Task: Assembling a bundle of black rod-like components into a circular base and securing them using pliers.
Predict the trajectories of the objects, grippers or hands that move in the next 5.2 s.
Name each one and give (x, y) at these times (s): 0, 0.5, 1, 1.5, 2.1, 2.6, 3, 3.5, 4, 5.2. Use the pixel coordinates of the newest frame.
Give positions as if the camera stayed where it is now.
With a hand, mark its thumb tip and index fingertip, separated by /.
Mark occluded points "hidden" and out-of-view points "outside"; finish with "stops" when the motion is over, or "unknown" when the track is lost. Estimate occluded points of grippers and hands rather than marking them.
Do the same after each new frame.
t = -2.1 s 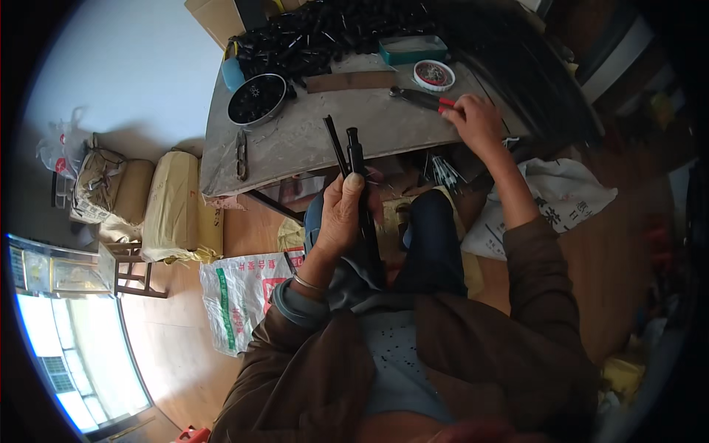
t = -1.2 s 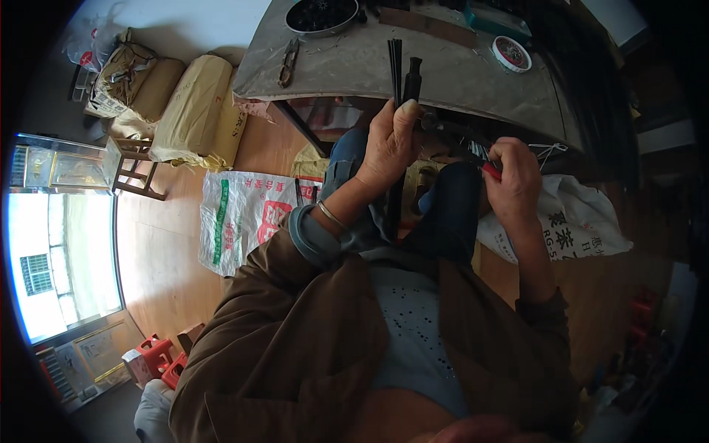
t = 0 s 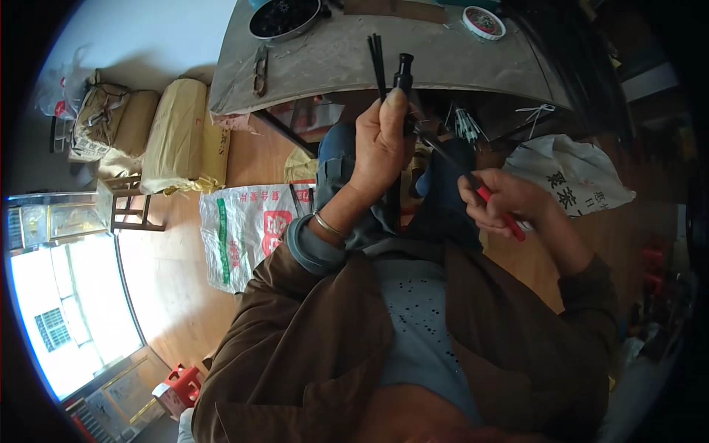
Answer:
red-handled end-cutting pliers: (468, 177) (461, 200) (458, 187) (476, 159) (480, 132) (467, 148) (470, 138) (457, 158) (456, 169) (459, 182)
left hand: (393, 91)/(417, 119) (391, 98)/(422, 130) (390, 92)/(418, 124) (403, 90)/(423, 122) (387, 89)/(404, 116) (396, 92)/(418, 126) (393, 87)/(410, 113) (417, 90)/(417, 105) (408, 81)/(422, 110) (393, 81)/(418, 118)
right hand: (481, 209)/(473, 210) (476, 192)/(450, 214) (447, 198)/(456, 220) (471, 186)/(485, 195) (501, 137)/(503, 115) (476, 156)/(485, 143) (491, 147)/(494, 126) (463, 175)/(472, 158) (460, 201)/(450, 189) (473, 189)/(467, 191)

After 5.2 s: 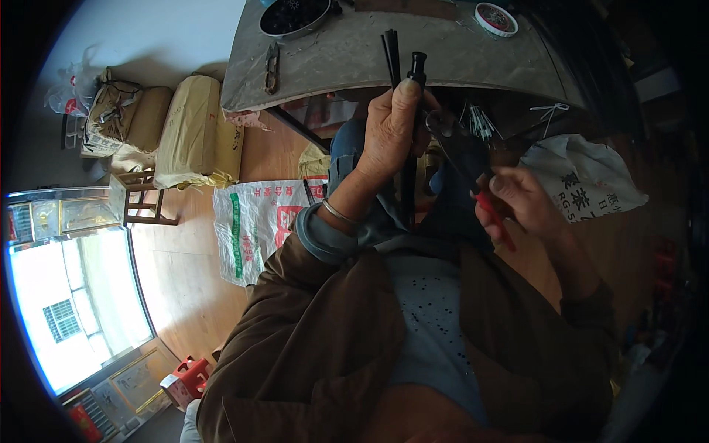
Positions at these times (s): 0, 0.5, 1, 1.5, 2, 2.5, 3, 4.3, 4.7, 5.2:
red-handled end-cutting pliers: (474, 181) (477, 183) (473, 166) (484, 186) (478, 179) (530, 103) (519, 106) (467, 101) (452, 103) (445, 99)
bundle of black rods: (408, 133) (413, 136) (413, 137) (419, 135) (417, 129) (407, 127) (407, 118) (414, 129) (402, 134) (396, 133)
left hand: (408, 77)/(433, 114) (411, 80)/(437, 117) (411, 79)/(435, 115) (411, 77)/(445, 120) (414, 73)/(444, 116) (389, 69)/(421, 103) (391, 64)/(421, 97) (406, 75)/(438, 96) (392, 78)/(427, 94) (386, 78)/(421, 93)
right hand: (488, 189)/(482, 190) (491, 189)/(480, 196) (477, 190)/(473, 178) (491, 196)/(467, 201) (471, 190)/(470, 215) (532, 118)/(532, 95) (528, 117)/(525, 83) (441, 102)/(432, 104) (426, 104)/(420, 113) (421, 101)/(412, 107)

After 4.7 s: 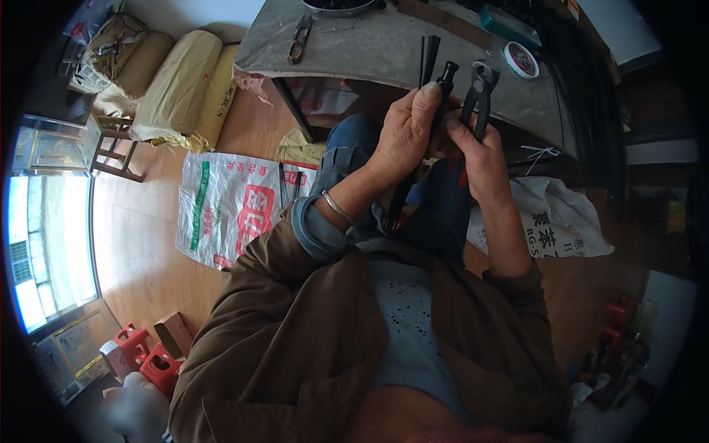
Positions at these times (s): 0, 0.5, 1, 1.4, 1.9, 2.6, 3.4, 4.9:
red-handled end-cutting pliers: (474, 122) (471, 117) (474, 117) (474, 119) (476, 120) (483, 123) (477, 196) (491, 180)
left hand: (432, 83)/(452, 108) (427, 81)/(447, 105) (426, 80)/(453, 105) (429, 83)/(449, 107) (432, 84)/(451, 109) (432, 84)/(456, 120) (440, 84)/(456, 129) (440, 82)/(453, 124)
right hand: (451, 116)/(441, 122) (447, 112)/(436, 115) (449, 111)/(442, 121) (449, 111)/(442, 124) (451, 111)/(438, 109) (447, 119)/(448, 122) (464, 191)/(456, 194) (472, 179)/(469, 178)

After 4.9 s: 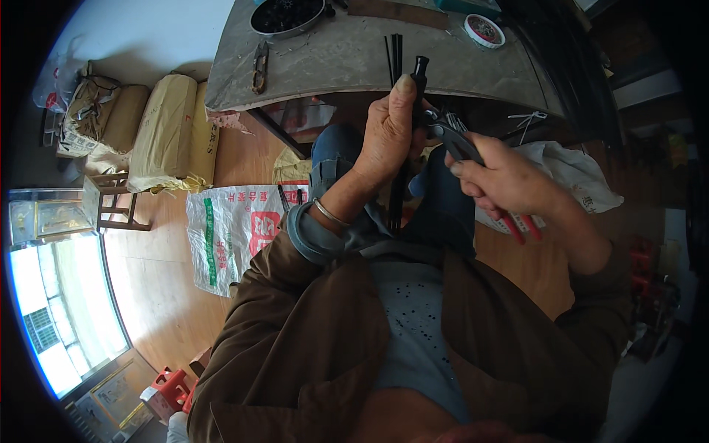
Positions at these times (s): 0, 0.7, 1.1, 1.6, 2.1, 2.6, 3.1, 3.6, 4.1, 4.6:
red-handled end-cutting pliers: (476, 164) (459, 62) stops
bundle of black rods: (403, 135) (334, 71) (420, 130) (463, 157) (405, 160) (393, 162) (399, 141) (392, 138) (391, 140) (401, 155)
small black circular plastic base: hidden hidden hidden hidden hidden hidden hidden hidden (377, 75) (399, 91)
left hand: (401, 79)/(426, 116) (285, 2)/(316, 31) (258, 66)/(298, 76) (499, 137)/(493, 111) (416, 104)/(418, 106) (424, 100)/(412, 127) (361, 40)/(373, 53) (293, 28)/(289, 23) (365, 58)/(379, 64) (386, 74)/(409, 80)
right hand: (456, 168)/(454, 167) (439, 58)/(456, 50) (491, 161)/(467, 158) (433, 141)/(442, 136) (411, 127)/(413, 128) (414, 141)/(410, 139) (409, 116)/(409, 113) (403, 112)/(401, 112) (391, 105)/(387, 108) (397, 121)/(390, 120)

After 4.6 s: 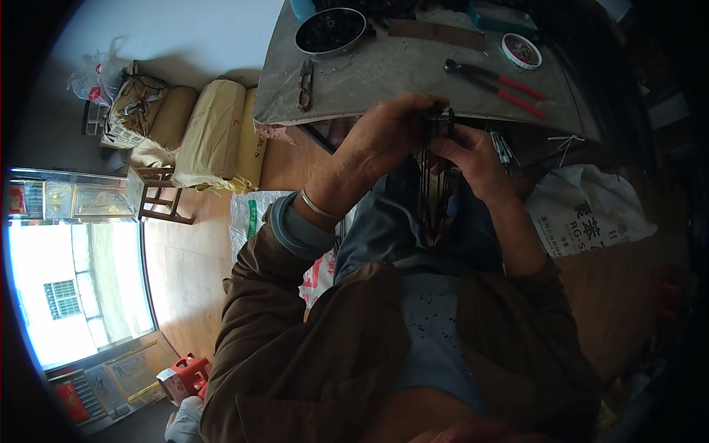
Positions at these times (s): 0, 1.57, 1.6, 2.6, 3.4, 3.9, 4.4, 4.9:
bundle of black rods: (435, 177) (438, 177) (438, 177) (447, 178) (450, 190) (441, 177) (432, 175) (436, 179)
small black circular plastic base: (434, 115) (435, 109) (435, 108) (447, 109) (452, 139) (445, 104) (427, 104) (436, 116)
left hand: (421, 99)/(444, 104) (427, 87)/(442, 98) (427, 88)/(441, 99) (447, 119)/(452, 101) (447, 149)/(463, 125) (457, 110)/(445, 99) (441, 109)/(432, 99) (455, 133)/(451, 129)
right hand: (433, 144)/(427, 142) (437, 143)/(430, 142) (436, 143)/(430, 142) (450, 132)/(444, 136) (446, 164)/(439, 167) (440, 124)/(440, 140) (448, 128)/(447, 125) (443, 138)/(435, 143)

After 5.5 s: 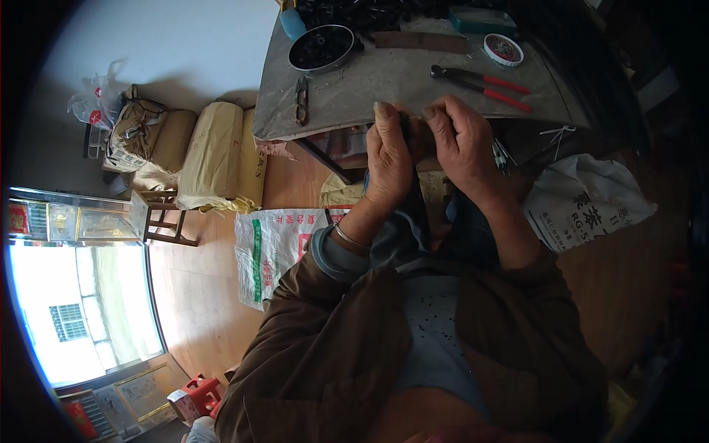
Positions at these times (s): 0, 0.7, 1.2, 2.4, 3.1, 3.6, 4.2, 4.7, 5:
red-handled end-cutting pliers: (482, 84) (478, 80) (482, 112) (456, 179) (469, 162) (476, 154) (470, 189) (447, 184) (509, 84)
bundle of black rods: (411, 177) (397, 186) (404, 188) (395, 182) (400, 186) (402, 189) (402, 192) (401, 190) (408, 188)
left hand: (376, 102)/(414, 131) (359, 109)/(405, 138) (374, 97)/(417, 128) (363, 96)/(414, 127) (379, 102)/(417, 133) (383, 105)/(421, 136) (385, 108)/(427, 145) (380, 109)/(421, 139) (380, 111)/(421, 142)
right hand: (421, 113)/(426, 116) (475, 85)/(488, 82) (484, 118)/(493, 109) (467, 191)/(459, 198) (474, 187)/(469, 176) (482, 182)/(476, 162) (466, 190)/(460, 209) (449, 189)/(448, 196) (514, 94)/(510, 75)

